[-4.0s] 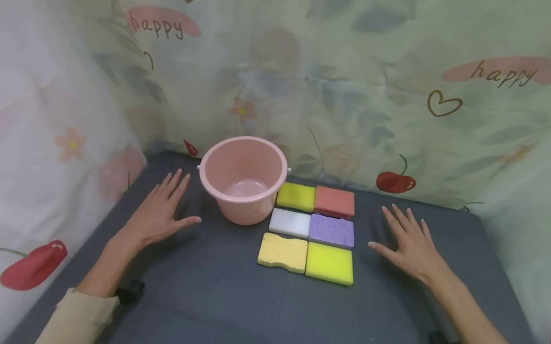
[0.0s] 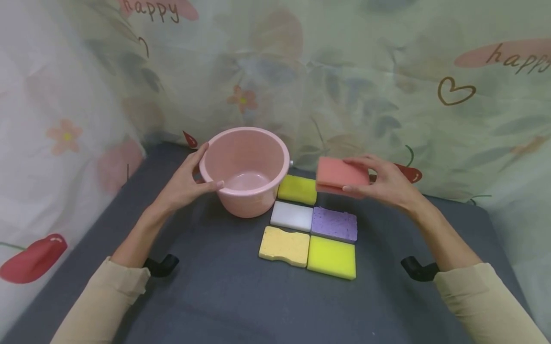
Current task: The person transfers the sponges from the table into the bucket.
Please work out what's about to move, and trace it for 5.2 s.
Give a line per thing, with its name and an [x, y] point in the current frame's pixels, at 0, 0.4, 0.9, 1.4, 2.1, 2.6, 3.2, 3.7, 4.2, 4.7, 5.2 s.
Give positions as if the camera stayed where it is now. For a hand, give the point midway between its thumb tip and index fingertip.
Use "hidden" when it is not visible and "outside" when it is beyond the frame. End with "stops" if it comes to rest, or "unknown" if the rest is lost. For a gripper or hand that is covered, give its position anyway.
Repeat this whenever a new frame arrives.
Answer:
coral red sponge: [343, 176] [332, 174] [314, 162] [294, 151] [263, 146] [251, 150] [242, 156] [241, 159] [250, 182] stops
right hand: [342, 175] [333, 172] [316, 160] [297, 150] [267, 143] [256, 145] [244, 152] [245, 154] [245, 153] [250, 148] [267, 149]

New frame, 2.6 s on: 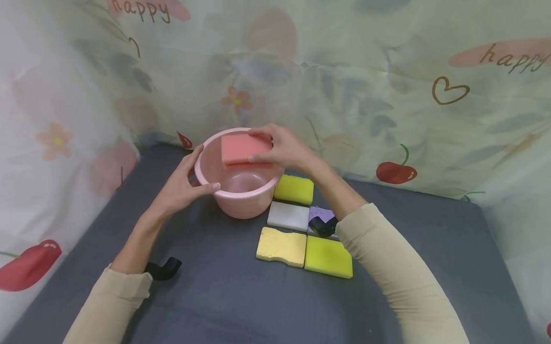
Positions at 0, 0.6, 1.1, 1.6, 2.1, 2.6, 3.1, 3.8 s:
coral red sponge: [246, 151] [237, 157] [236, 160] [245, 183] stops
right hand: [251, 146] [239, 153] [240, 155] [240, 154] [245, 149] [262, 150] [283, 158] [309, 184]

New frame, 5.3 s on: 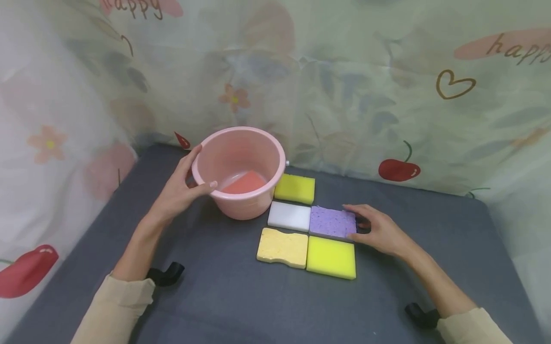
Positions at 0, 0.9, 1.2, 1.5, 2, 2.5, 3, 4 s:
purple sponge: [333, 223] [335, 222] [338, 212] [337, 204] [320, 194] [308, 177] [286, 161] [253, 154]
right hand: [342, 220] [332, 221] [336, 214] [338, 207] [330, 195] [316, 181] [294, 166] [259, 156]

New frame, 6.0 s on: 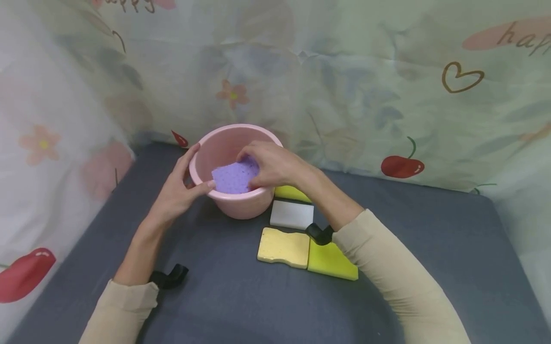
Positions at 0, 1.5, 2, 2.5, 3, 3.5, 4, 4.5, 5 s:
right hand: [244, 173] [258, 176] [277, 186] [297, 196] [319, 213] [334, 232] [339, 244] [335, 253] [332, 256]

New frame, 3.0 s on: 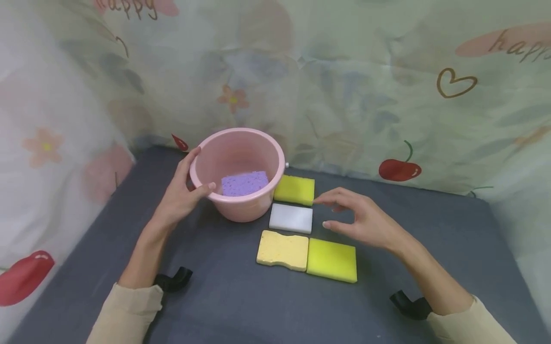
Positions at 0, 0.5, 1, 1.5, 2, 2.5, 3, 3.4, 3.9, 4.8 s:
bright yellow scouring sponge: [331, 260] [331, 260] [331, 260] [331, 260] [331, 260] [339, 253] [339, 239] [334, 227] [320, 207] [292, 174]
right hand: [318, 214] [332, 234] [338, 246] [333, 255] [331, 258] [339, 253] [341, 238] [336, 227] [323, 209] [298, 178]

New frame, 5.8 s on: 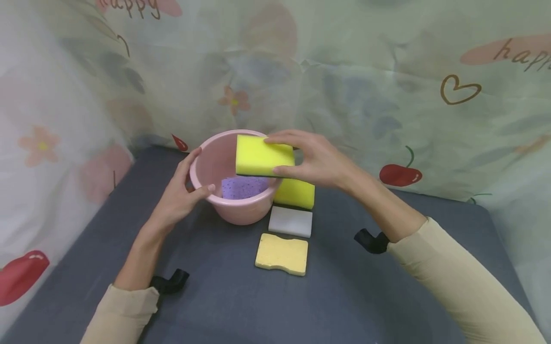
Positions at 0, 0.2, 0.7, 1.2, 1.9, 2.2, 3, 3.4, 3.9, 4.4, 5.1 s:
bright yellow scouring sponge: [265, 156] [256, 154] [244, 157] [237, 159] [235, 159] [238, 167] [245, 172] stops
right hand: [269, 157] [261, 155] [249, 156] [242, 158] [240, 157] [240, 161] [249, 163] [263, 163] [283, 166] [298, 171] [304, 177]

